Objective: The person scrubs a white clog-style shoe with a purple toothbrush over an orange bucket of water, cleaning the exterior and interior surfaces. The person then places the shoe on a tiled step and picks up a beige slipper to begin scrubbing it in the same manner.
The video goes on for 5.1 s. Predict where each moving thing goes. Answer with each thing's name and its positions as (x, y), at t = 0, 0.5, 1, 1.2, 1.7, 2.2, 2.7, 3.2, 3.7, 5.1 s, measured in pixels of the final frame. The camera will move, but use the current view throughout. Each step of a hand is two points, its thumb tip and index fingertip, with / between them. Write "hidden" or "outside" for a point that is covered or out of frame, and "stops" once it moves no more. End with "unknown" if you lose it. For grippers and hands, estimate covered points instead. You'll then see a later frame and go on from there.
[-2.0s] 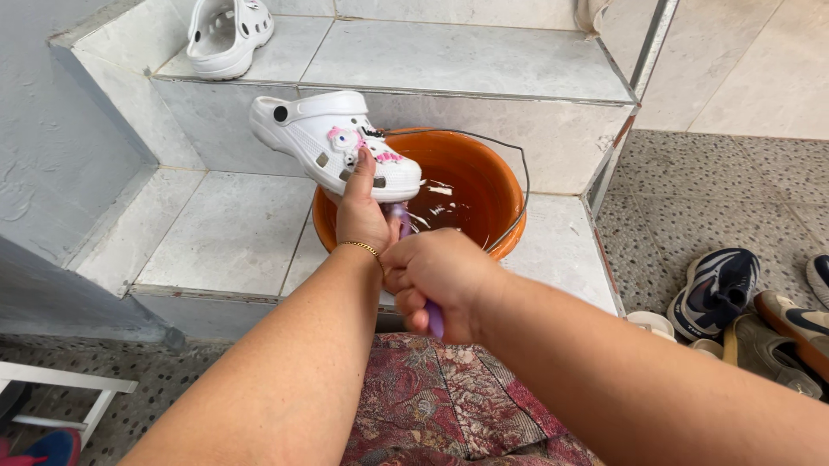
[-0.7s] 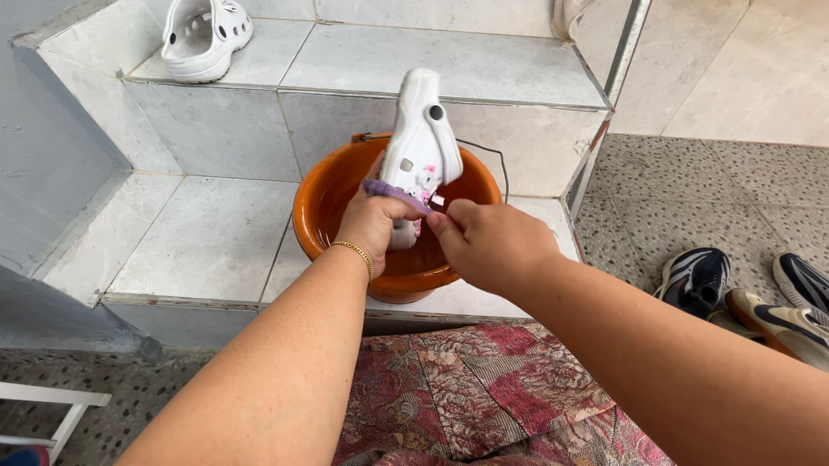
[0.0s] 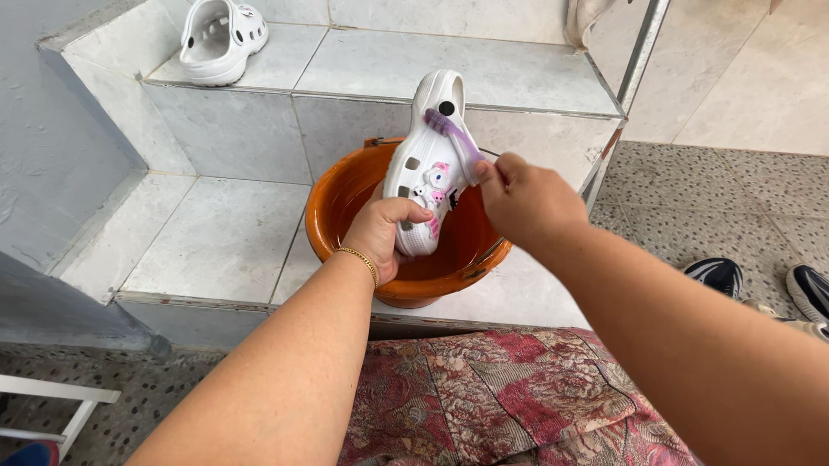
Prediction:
white clog with pink charms: (429, 163) (428, 165) (379, 155) (340, 155) (345, 165) (381, 159) (366, 154) (355, 148) (347, 147) (393, 156)
purple toothbrush: (471, 155) (487, 102) (466, 117) (453, 180) (449, 193) (411, 161) (401, 210) (418, 229) (403, 232) (406, 183)
left hand: (421, 213)/(421, 178) (358, 156)/(425, 177) (387, 169)/(383, 146) (329, 152)/(364, 149) (307, 161)/(352, 153) (344, 147)/(389, 150) (324, 145)/(382, 146) (312, 145)/(367, 142) (305, 150)/(361, 146) (360, 148)/(410, 155)
right hand: (476, 168)/(495, 195) (463, 171)/(498, 164) (427, 119)/(430, 134) (437, 174)/(436, 176) (452, 210)/(445, 194) (427, 207)/(418, 195) (422, 234)/(410, 212) (443, 258)/(431, 228) (428, 266)/(421, 234) (437, 237)/(431, 187)

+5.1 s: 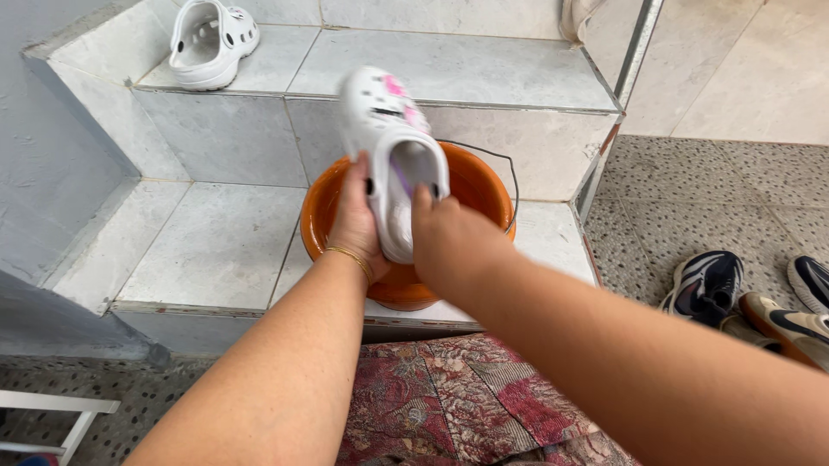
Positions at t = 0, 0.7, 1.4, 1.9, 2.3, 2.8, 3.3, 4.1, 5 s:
white clog with pink charms: (392, 158) (374, 155) (366, 151) (364, 149) (364, 151) (349, 141) (344, 133) (347, 144) (367, 148)
purple toothbrush: (405, 185) (417, 227) (400, 189) (396, 226) (417, 188) (434, 199) (424, 256) (397, 229) (415, 185)
left hand: (359, 150)/(410, 157) (348, 146)/(383, 147) (329, 148)/(381, 145) (320, 149)/(374, 141) (327, 150)/(375, 144) (311, 153)/(356, 140) (314, 148)/(353, 138) (302, 154)/(357, 139) (327, 147)/(379, 139)
right hand: (438, 238)/(431, 188) (450, 283)/(444, 232) (407, 221)/(414, 220) (418, 263)/(414, 242) (443, 238)/(441, 202) (472, 248)/(458, 203) (444, 284)/(432, 262) (438, 275)/(421, 227) (442, 239)/(438, 185)

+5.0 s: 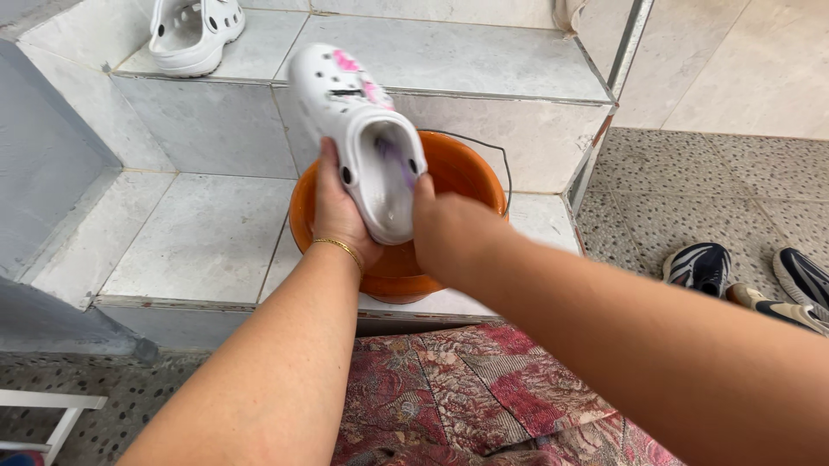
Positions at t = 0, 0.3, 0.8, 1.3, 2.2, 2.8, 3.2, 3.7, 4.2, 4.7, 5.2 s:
white clog with pink charms: (359, 138) (350, 143) (381, 129) (371, 145) (381, 174) (383, 168) (364, 136) (381, 117) (405, 126) (340, 145) (380, 128)
purple toothbrush: (409, 177) (390, 216) (440, 216) (486, 216) (474, 159) (468, 164) (467, 164) (444, 181) (454, 188) (425, 209) (428, 182)
left hand: (317, 138)/(372, 130) (310, 140)/(363, 131) (345, 141)/(403, 141) (356, 141)/(372, 140) (349, 169)/(374, 162) (352, 155)/(377, 149) (319, 117)/(351, 127) (371, 116)/(354, 105) (427, 165)/(390, 116) (292, 117)/(344, 118) (351, 111)/(402, 127)
right hand: (436, 232)/(432, 177) (435, 268)/(423, 218) (400, 182)/(385, 157) (499, 247)/(490, 223) (468, 190)/(474, 172) (469, 196)/(473, 176) (468, 197)/(469, 179) (446, 204)/(446, 179) (453, 202)/(447, 182) (448, 233)/(442, 216) (392, 163)/(391, 175)

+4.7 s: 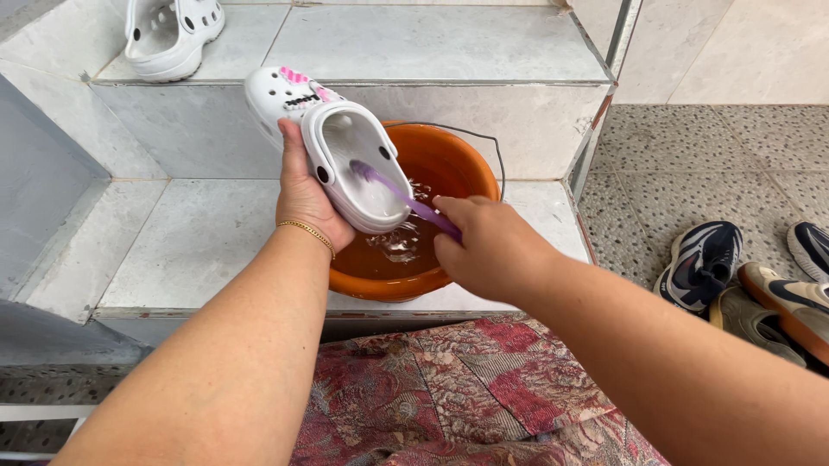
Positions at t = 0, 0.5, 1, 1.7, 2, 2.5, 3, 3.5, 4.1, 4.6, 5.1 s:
white clog with pink charms: (330, 145) (369, 126) (369, 107) (333, 103) (320, 94) (299, 71) (312, 95) (332, 128) (380, 140) (383, 130) (290, 90)
purple toothbrush: (420, 208) (422, 180) (424, 150) (408, 185) (420, 166) (396, 227) (410, 183) (379, 189) hidden hidden (386, 219)
left hand: (277, 120)/(334, 117) (337, 111)/(394, 123) (316, 82)/(377, 85) (295, 79)/(348, 85) (274, 73)/(330, 71) (251, 75)/(313, 62) (245, 84)/(322, 73) (270, 104)/(348, 97) (344, 125)/(406, 132) (360, 118)/(395, 127) (237, 84)/(302, 67)
right hand: (444, 232)/(438, 215) (381, 163)/(382, 175) (429, 183)/(447, 193) (443, 220)/(444, 205) (448, 203)/(442, 166) (408, 250)/(406, 249) (420, 213)/(445, 228) (407, 207)/(425, 217) (398, 177)/(400, 183) (432, 187)/(438, 182) (415, 245)/(440, 254)

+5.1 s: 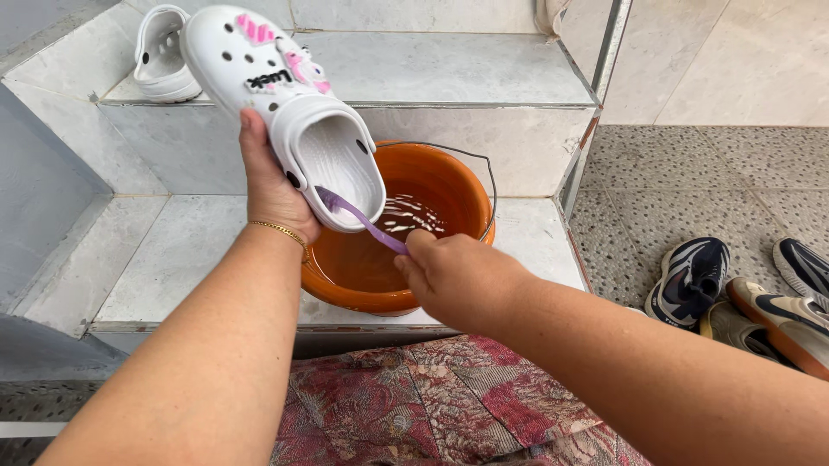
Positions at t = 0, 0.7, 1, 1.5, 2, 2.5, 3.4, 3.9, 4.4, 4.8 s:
white clog with pink charms: (288, 114) (337, 105) (322, 87) (291, 80) (297, 107) (375, 153) (354, 171) (360, 170) (355, 159) (364, 143)
purple toothbrush: (378, 234) (417, 220) (400, 236) (421, 191) (406, 185) (420, 176) (467, 194) (466, 196) (466, 196) (452, 146)
left hand: (237, 109)/(298, 92) (345, 134)/(338, 106) (334, 111)/(322, 87) (269, 71)/(286, 75) (255, 86)/(312, 80) (321, 122)/(380, 129) (339, 148)/(369, 148) (319, 143)/(364, 138) (341, 143)/(365, 137) (361, 170)/(370, 134)
right hand: (406, 260)/(430, 268) (429, 231)/(454, 243) (422, 248)/(433, 263) (440, 200)/(463, 213) (419, 204)/(443, 224) (420, 199)/(439, 223) (476, 216)/(481, 246) (474, 219)/(480, 247) (470, 221)/(477, 243) (419, 210)/(442, 193)

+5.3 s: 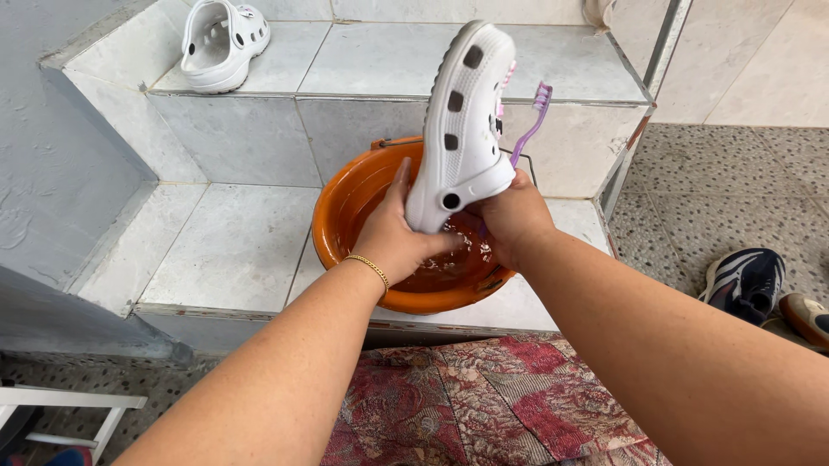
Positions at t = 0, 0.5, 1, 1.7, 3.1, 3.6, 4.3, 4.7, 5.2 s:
white clog with pink charms: (462, 129) (423, 125) (433, 160) (430, 167) (384, 114) (439, 167) (351, 135) (363, 133) (330, 102)
purple toothbrush: (522, 142) (496, 138) (511, 104) (520, 129) (475, 143) (559, 95) (470, 185) (453, 190) (459, 196)
left hand: (456, 246)/(404, 163) (396, 207)/(376, 155) (385, 209)/(385, 162) (379, 202)/(383, 164) (365, 207)/(340, 150) (375, 197)/(390, 170) (388, 151)/(395, 143) (361, 127)/(382, 124) (281, 98)/(347, 99)
right hand: (463, 176)/(472, 166) (473, 183)/(477, 189) (509, 139)/(522, 152) (527, 157)/(544, 167) (476, 176)/(491, 187) (521, 87)/(506, 108) (481, 181)/(463, 212) (466, 216)/(458, 231) (477, 223)/(473, 213)

